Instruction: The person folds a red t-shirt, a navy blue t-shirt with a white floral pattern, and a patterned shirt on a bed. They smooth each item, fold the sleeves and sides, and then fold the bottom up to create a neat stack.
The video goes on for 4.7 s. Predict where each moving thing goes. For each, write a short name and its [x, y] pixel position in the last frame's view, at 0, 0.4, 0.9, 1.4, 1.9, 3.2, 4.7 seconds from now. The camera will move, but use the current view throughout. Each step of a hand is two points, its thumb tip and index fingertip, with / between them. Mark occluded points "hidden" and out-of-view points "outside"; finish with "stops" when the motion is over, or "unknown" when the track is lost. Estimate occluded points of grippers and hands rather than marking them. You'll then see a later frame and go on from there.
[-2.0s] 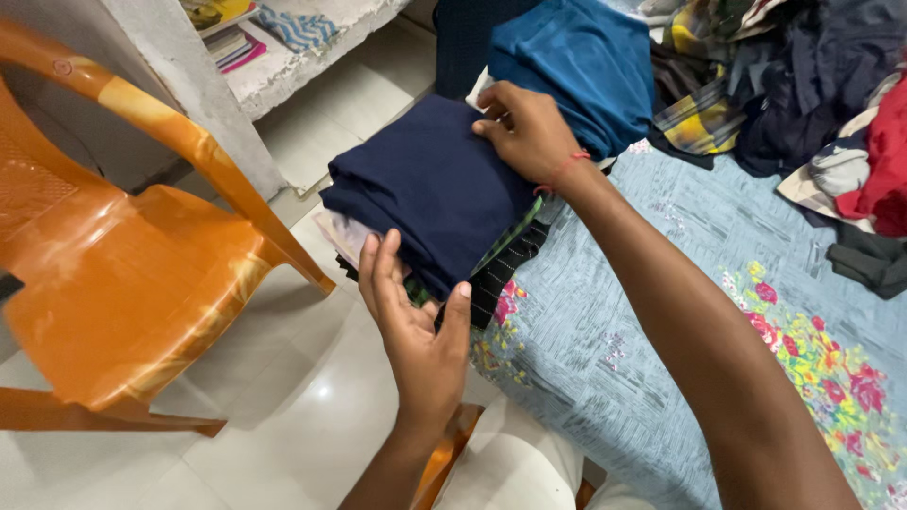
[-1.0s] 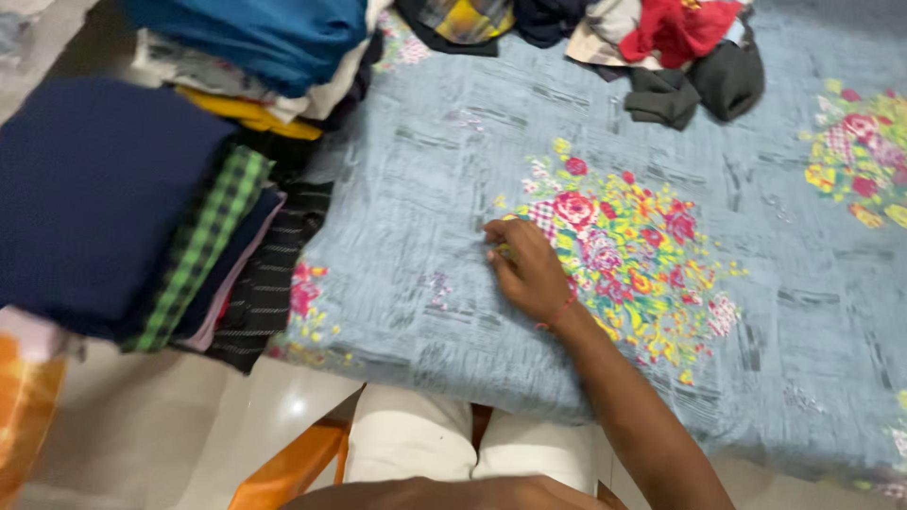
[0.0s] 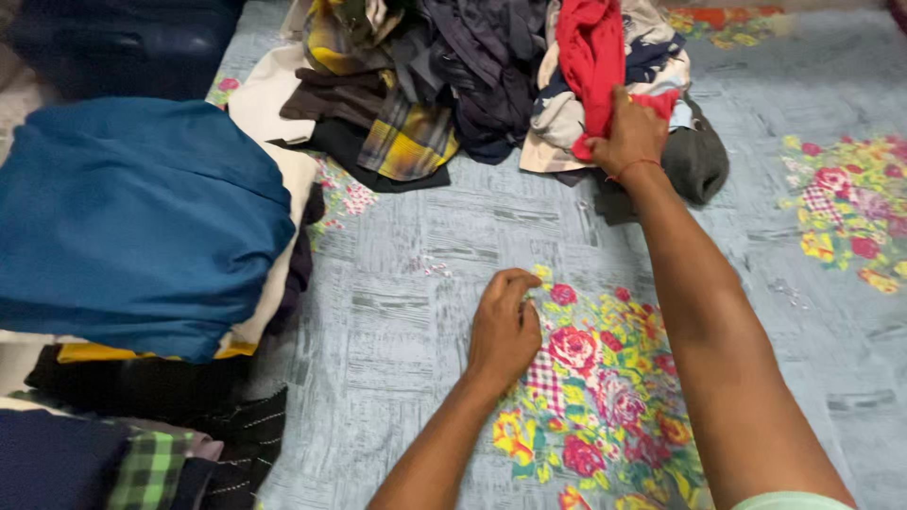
red t-shirt with smiley print: [598, 71] [583, 283] [636, 384] [699, 493] [718, 466] hidden outside
left hand: [526, 304]/[535, 283] [533, 317]/[521, 271] [506, 308]/[515, 293] [544, 360]/[546, 286] [581, 374]/[560, 281] outside outside/[440, 456]
right hand: [589, 148]/[618, 93] [597, 297]/[596, 277] [584, 345]/[581, 322] [556, 384]/[577, 325] [605, 378]/[576, 342] [860, 381]/[819, 351] unknown

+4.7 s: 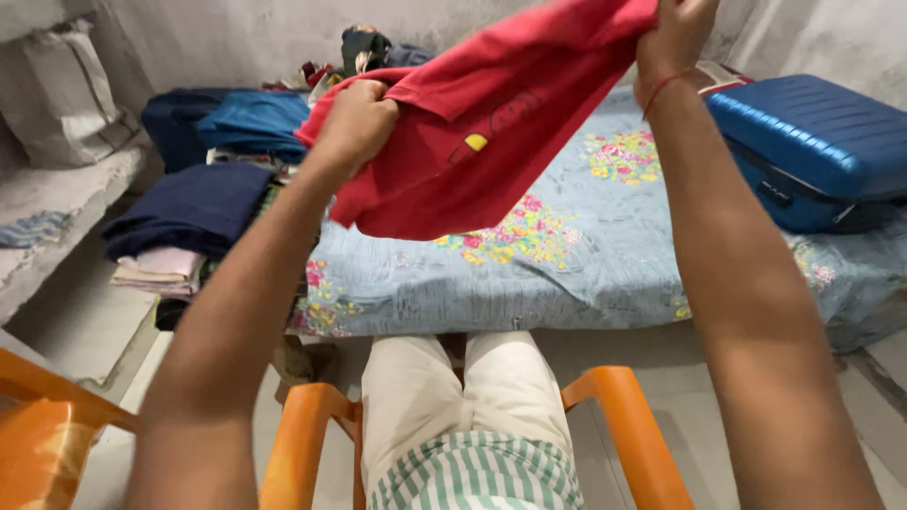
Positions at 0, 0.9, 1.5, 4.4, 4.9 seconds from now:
red t-shirt with smiley print: [468, 135] [449, 225] [445, 257] hidden [449, 209]
left hand: [386, 101]/[392, 106] [414, 76]/[418, 75] [464, 190]/[444, 136] unknown

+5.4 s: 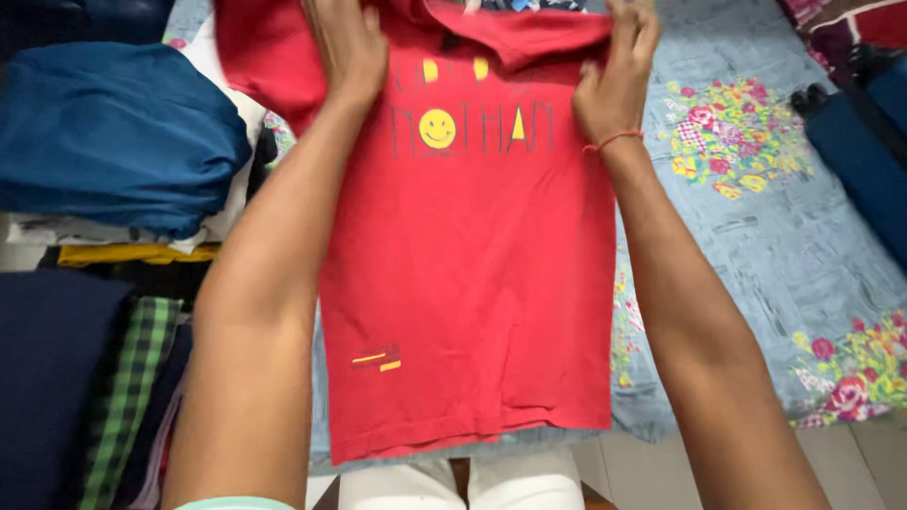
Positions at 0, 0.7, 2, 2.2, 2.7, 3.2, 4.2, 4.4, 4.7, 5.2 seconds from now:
red t-shirt with smiley print: [468, 227] [467, 249] [472, 274] [452, 268] [451, 266] [454, 261] [453, 265] [454, 267] [453, 268] [454, 260]
left hand: [373, 10]/outside [386, 313]/[366, 277] [484, 190]/[476, 165] [516, 191]/[503, 161] [515, 203]/[507, 172] [527, 213]/[519, 177] [549, 238]/[548, 206] stops
right hand: [598, 66]/outside [584, 312]/[594, 285] [567, 164]/[584, 138] [576, 156]/[584, 155] [618, 126]/[621, 117] [600, 136]/[621, 103] [599, 139]/[607, 118] [586, 148]/[605, 122] [586, 160]/[604, 130] [567, 107]/[565, 84]

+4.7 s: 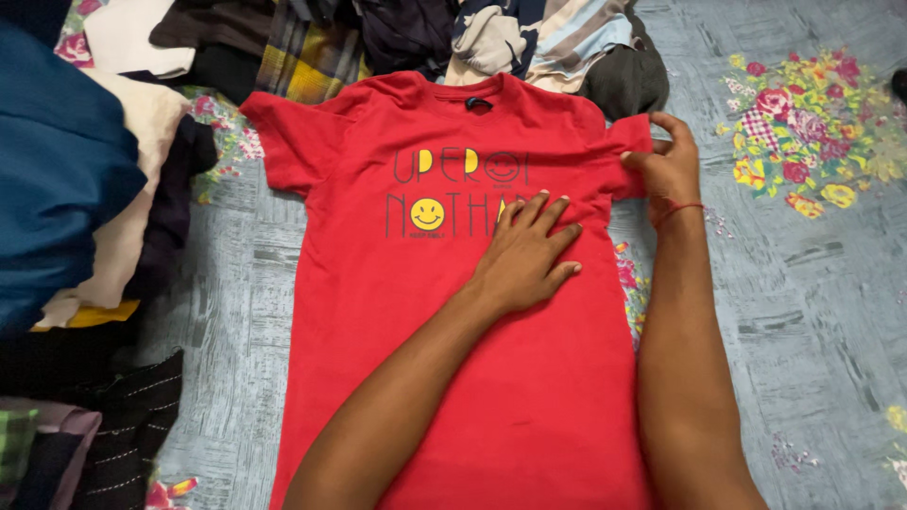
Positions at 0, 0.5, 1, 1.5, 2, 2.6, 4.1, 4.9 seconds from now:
red t-shirt with smiley print: [456, 295] [458, 295] [459, 301] [448, 302] [447, 297] [455, 304] [457, 305] [438, 267]
left hand: [578, 270]/[578, 225] [576, 263]/[575, 227] [528, 214]/[523, 178] [553, 164]/[548, 143] [544, 81]/[535, 90] [532, 126]/[514, 128] [293, 155]/[265, 139] [272, 143]/[234, 96]
right hand: [625, 157]/[650, 116] [617, 107]/[617, 74] [560, 202]/[568, 180] [593, 221]/[593, 206] [587, 224]/[584, 211] [579, 216]/[582, 203] [536, 223]/[545, 227] [299, 115]/[269, 108]

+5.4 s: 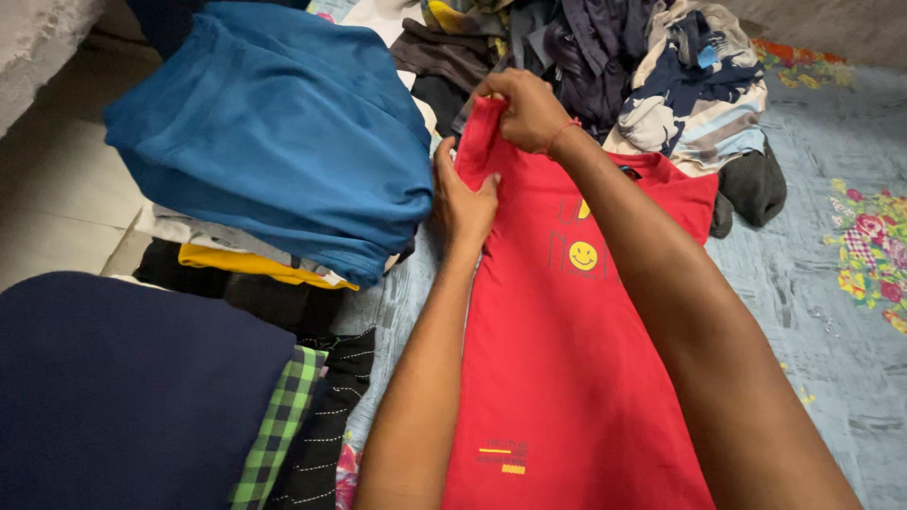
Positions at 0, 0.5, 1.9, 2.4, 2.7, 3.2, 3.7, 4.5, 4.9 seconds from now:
red t-shirt with smiley print: [581, 312] [597, 317] [570, 313] [608, 381] [591, 393] [586, 386] [586, 338] [586, 338] [588, 379]
left hand: [494, 176]/[453, 140] [569, 206]/[548, 179] [552, 148]/[538, 135] [540, 243]/[566, 205] [504, 341]/[527, 322] [504, 298]/[515, 293] [562, 104]/[559, 83] [491, 442]/[467, 394] outside/[437, 482]
right hand: [503, 114]/[480, 101] [598, 148]/[596, 142] [651, 188]/[666, 181] [760, 272]/[756, 265] [685, 392]/[674, 378] [692, 349]/[681, 337] [733, 184]/[745, 159] [696, 478]/[704, 437] outside

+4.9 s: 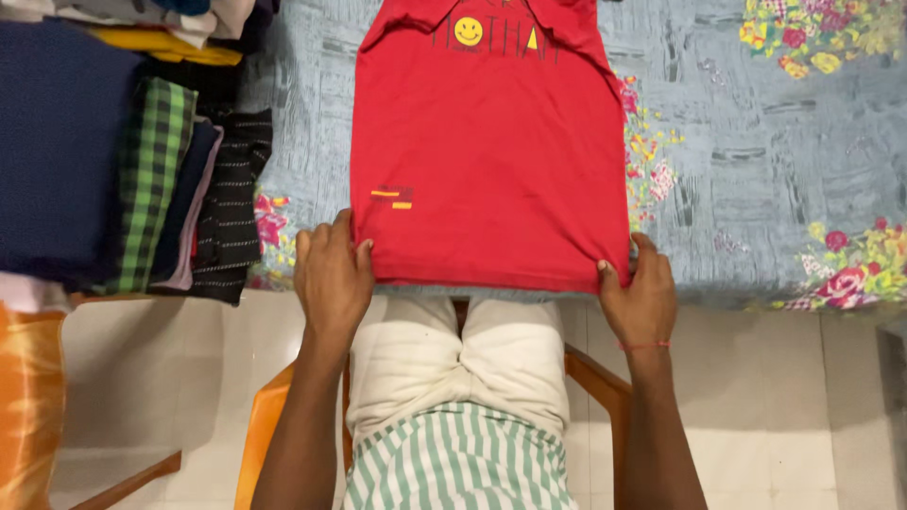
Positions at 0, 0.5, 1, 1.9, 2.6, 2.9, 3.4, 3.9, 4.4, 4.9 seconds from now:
red t-shirt with smiley print: [489, 142] [493, 145] [493, 121] [494, 57] [484, 117] [482, 124] [481, 139] [475, 161] [474, 178] [478, 178]
left hand: [367, 242]/[342, 206] [345, 251]/[329, 226] [337, 222]/[325, 194] [381, 131]/[351, 104] [323, 210]/[316, 183] [361, 76]/[350, 43] [419, 3]/outside [362, 189]/[374, 175] [354, 222]/[374, 203] [468, 133]/[460, 96]
right hand: [603, 262]/[635, 233] [642, 278]/[662, 254] [660, 259]/[678, 234] [607, 153]/[634, 131] [631, 230]/[645, 193] [615, 106]/[628, 76] [557, 39]/[569, 22] [596, 202]/[583, 195] [597, 242]/[581, 228] [472, 142]/[477, 106]

